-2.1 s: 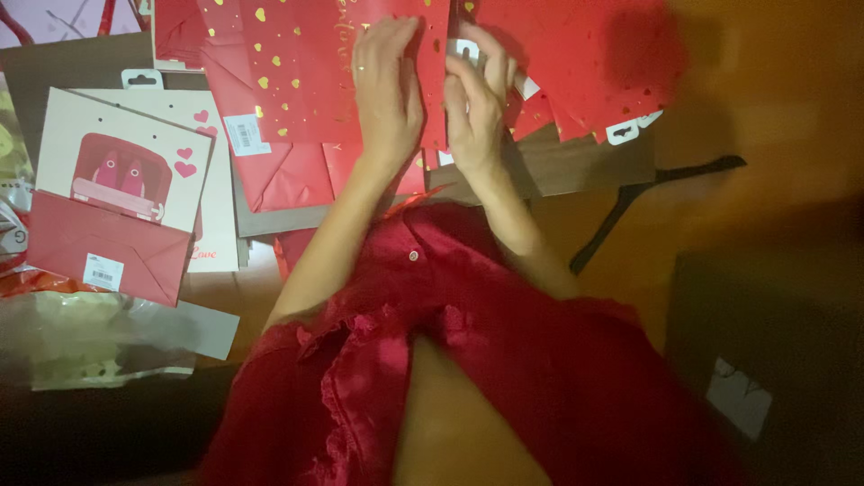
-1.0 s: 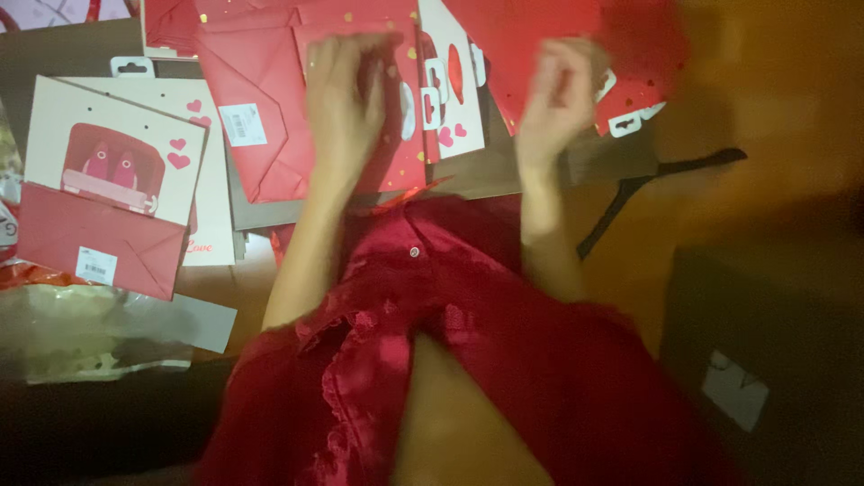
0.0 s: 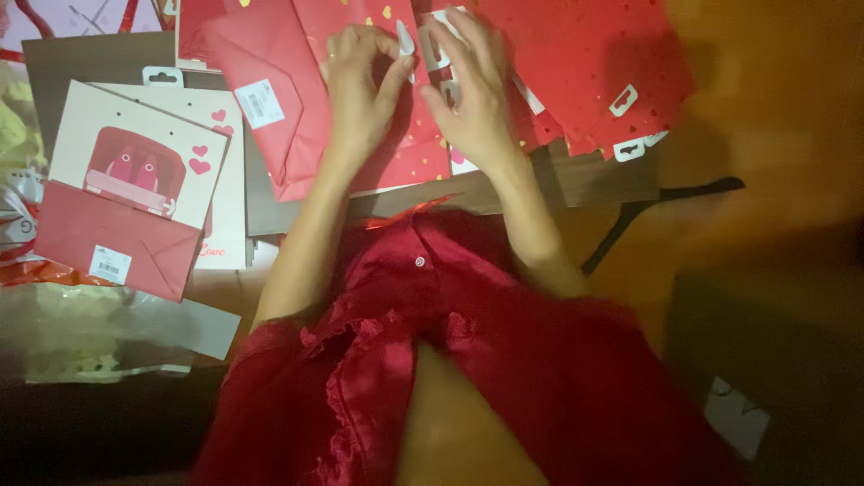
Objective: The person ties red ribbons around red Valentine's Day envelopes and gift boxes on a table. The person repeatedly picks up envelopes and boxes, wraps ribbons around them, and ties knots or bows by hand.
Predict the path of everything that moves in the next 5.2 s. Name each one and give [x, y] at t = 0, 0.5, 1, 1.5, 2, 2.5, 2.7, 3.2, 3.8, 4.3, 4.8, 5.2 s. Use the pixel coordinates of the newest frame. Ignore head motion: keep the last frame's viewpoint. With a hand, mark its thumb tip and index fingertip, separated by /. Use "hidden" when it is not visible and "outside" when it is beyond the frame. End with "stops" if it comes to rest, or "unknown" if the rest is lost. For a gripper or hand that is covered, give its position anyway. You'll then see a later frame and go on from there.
red gift bag with gold hearts: [321, 88] [304, 70] [265, 89] [224, 98] [257, 77] [271, 64] [271, 65] [269, 64] [248, 67] [245, 67] [243, 65] [233, 59]
white ribbon: [405, 42] [361, 38] [289, 34] [224, 30] [245, 11] [263, 27] [264, 28] [266, 28] [225, 32] [220, 32] [219, 33] [210, 50]
left hand: [410, 59]/[400, 56] [326, 48]/[344, 49] [350, 36]/outside [281, 65]/[247, 21] [308, 43]/[300, 32] [321, 38]/[322, 41] [323, 41]/[323, 40] [324, 47]/[321, 30] [282, 42]/[279, 34] [277, 40]/[274, 37] [262, 32]/[260, 27] [279, 114]/[269, 80]
right hand: [428, 92]/[438, 27] [399, 90]/[392, 20] [377, 81]/[392, 5] [344, 71]/[336, 45] [361, 55]/[351, 31] [353, 57]/[349, 29] [352, 57]/[349, 31] [353, 55]/[351, 48] [322, 52]/[319, 50] [316, 49]/[312, 41] [314, 50]/[311, 47] [309, 43]/[307, 37]

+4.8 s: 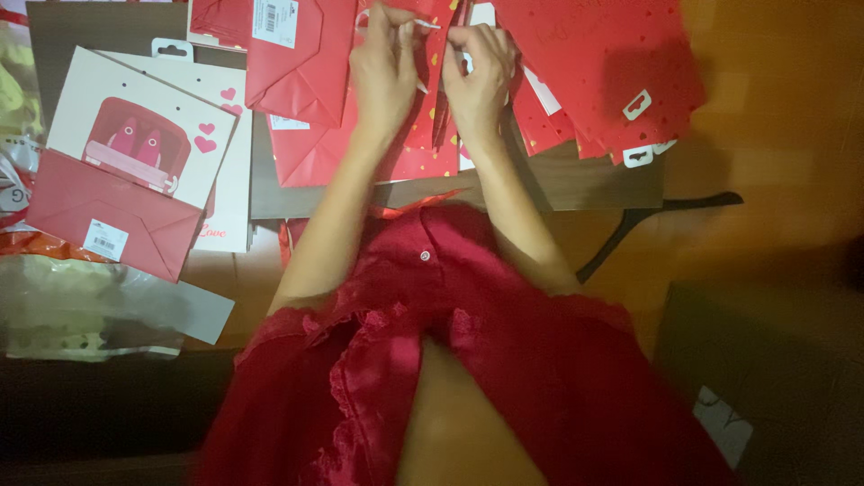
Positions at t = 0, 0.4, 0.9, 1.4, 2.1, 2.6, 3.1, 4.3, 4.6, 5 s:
red gift bag with gold hearts: [346, 51] [339, 44] [339, 29] [325, 27] [317, 23] [312, 25] [313, 22] [270, 27] [259, 29] [250, 38]
white ribbon: [367, 20] [370, 35] [362, 5] [347, 5] [335, 3] [327, 3] [322, 1] [281, 31] [281, 21] [272, 10]
left hand: [407, 22]/[405, 17] [419, 100]/[416, 68] [423, 30]/[412, 31] [402, 40]/[401, 32] [394, 32]/[392, 26] [382, 32]/[378, 33] [375, 30]/[370, 22] [361, 41]/[350, 11] [366, 36]/[356, 40] [339, 31]/[341, 42]
right hand: [449, 43]/[451, 39] [449, 36]/[450, 30] [445, 48]/[445, 33] [422, 45]/[426, 34] [418, 35]/[425, 34] [404, 40]/[414, 41] [411, 22]/[419, 20] [418, 30]/[406, 12] [387, 40]/outside [358, 63]/[363, 20]

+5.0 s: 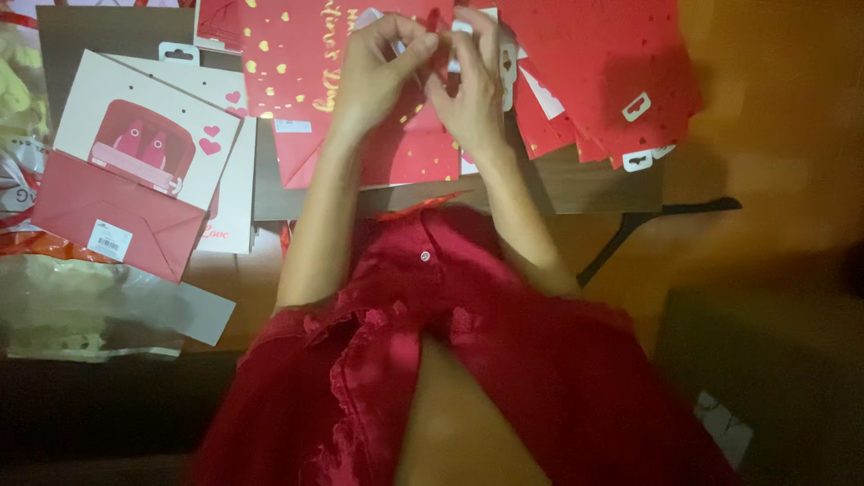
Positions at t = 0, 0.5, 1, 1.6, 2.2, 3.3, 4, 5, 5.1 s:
red gift bag with gold hearts: [340, 47] [339, 46] [342, 43] [326, 44] [327, 42] [318, 42] [308, 44] stops
white ribbon: [367, 22] [374, 53] [368, 76] [335, 45] [337, 41] [327, 40] [317, 43] stops
left hand: [427, 41]/[426, 51] [390, 24]/[396, 8] [442, 74]/[450, 32] [404, 57]/[399, 51] [404, 60]/[400, 55] [386, 58]/[383, 59] [376, 60]/[371, 63] stops
right hand: [431, 71]/[444, 31] [438, 70]/[444, 32] [457, 46]/[483, 1] [430, 70]/[430, 57] [426, 70]/[432, 62] [414, 63]/[416, 57] [405, 68]/[407, 56] stops

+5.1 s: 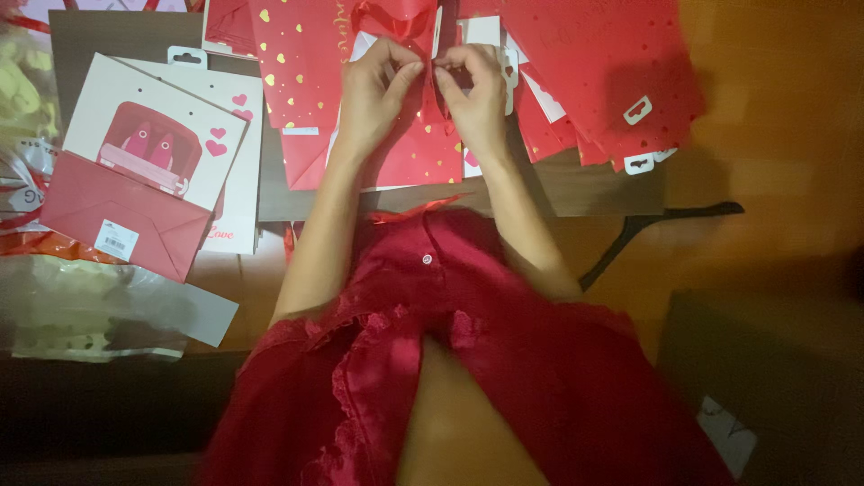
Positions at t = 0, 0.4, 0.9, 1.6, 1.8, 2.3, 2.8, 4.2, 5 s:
white ribbon: [360, 45] [362, 44] [361, 43] [363, 43] [364, 44] [365, 44] [364, 45] [336, 66] [330, 69]
left hand: [416, 65]/[410, 67] [415, 65]/[408, 67] [421, 71]/[418, 52] [417, 62]/[414, 63] [417, 64]/[412, 62] [423, 70]/[422, 57] [421, 67]/[419, 61] [418, 26]/[418, 10] [416, 56]/[419, 36]
right hand: [440, 73]/[443, 62] [442, 70]/[443, 62] [443, 69]/[450, 63] [440, 74]/[442, 66] [442, 74]/[444, 66] [448, 70]/[450, 66] [443, 71]/[444, 65] [440, 69]/[444, 71] [439, 53]/[443, 34]

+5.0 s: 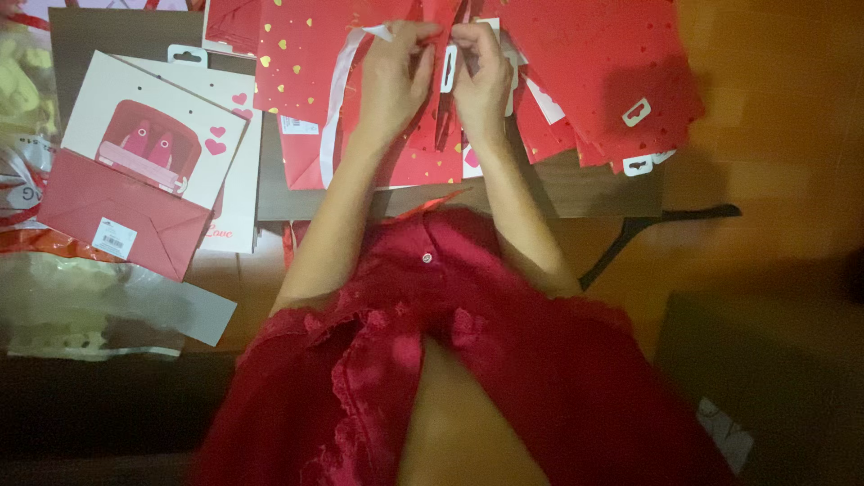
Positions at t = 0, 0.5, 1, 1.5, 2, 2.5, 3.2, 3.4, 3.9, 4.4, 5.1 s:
right hand: [451, 48]/[455, 28] [453, 50]/[461, 39] [455, 51]/[464, 43] [462, 49]/[466, 45] [453, 52]/[452, 46] [448, 49]/[447, 37] [455, 46]/[455, 40] [449, 50]/[450, 37] [448, 49]/[451, 33] [460, 52]/[458, 32] [462, 54]/[456, 44]

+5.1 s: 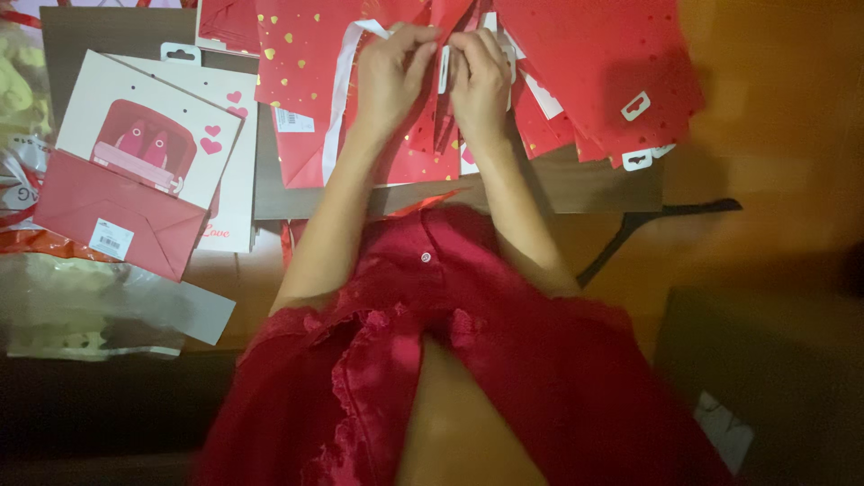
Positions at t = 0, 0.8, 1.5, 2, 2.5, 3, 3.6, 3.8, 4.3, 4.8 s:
red gift bag with gold hearts: [352, 47] [352, 44] [531, 44] [592, 79] [611, 92] stops
red gift bag with gold hearts: [362, 149] [362, 149] [362, 149] [362, 149] [362, 149] [362, 149] [362, 149] [362, 149] [377, 105] [378, 103]
white ribbon: [344, 58] [341, 56] [332, 14] [401, 86] [451, 88] [393, 48] [351, 56] [290, 29] [342, 57] [355, 60]
left hand: [429, 45]/[433, 32] [407, 19]/[410, 15] [389, 1]/outside [486, 58]/[516, 22] [508, 104]/[543, 73] [409, 65]/[434, 7] [429, 63]/[434, 45] [344, 30]/[339, 1] [465, 106]/[446, 80] [468, 78]/[455, 85]
right hand: [461, 53]/[456, 43] [446, 43]/[447, 35] [586, 31]/[588, 27] [661, 105]/[692, 84] [574, 102]/[574, 85] [506, 105]/[504, 87] [495, 91]/[504, 59] [494, 97]/[497, 70] [474, 103]/[472, 73] [444, 110]/[452, 41]

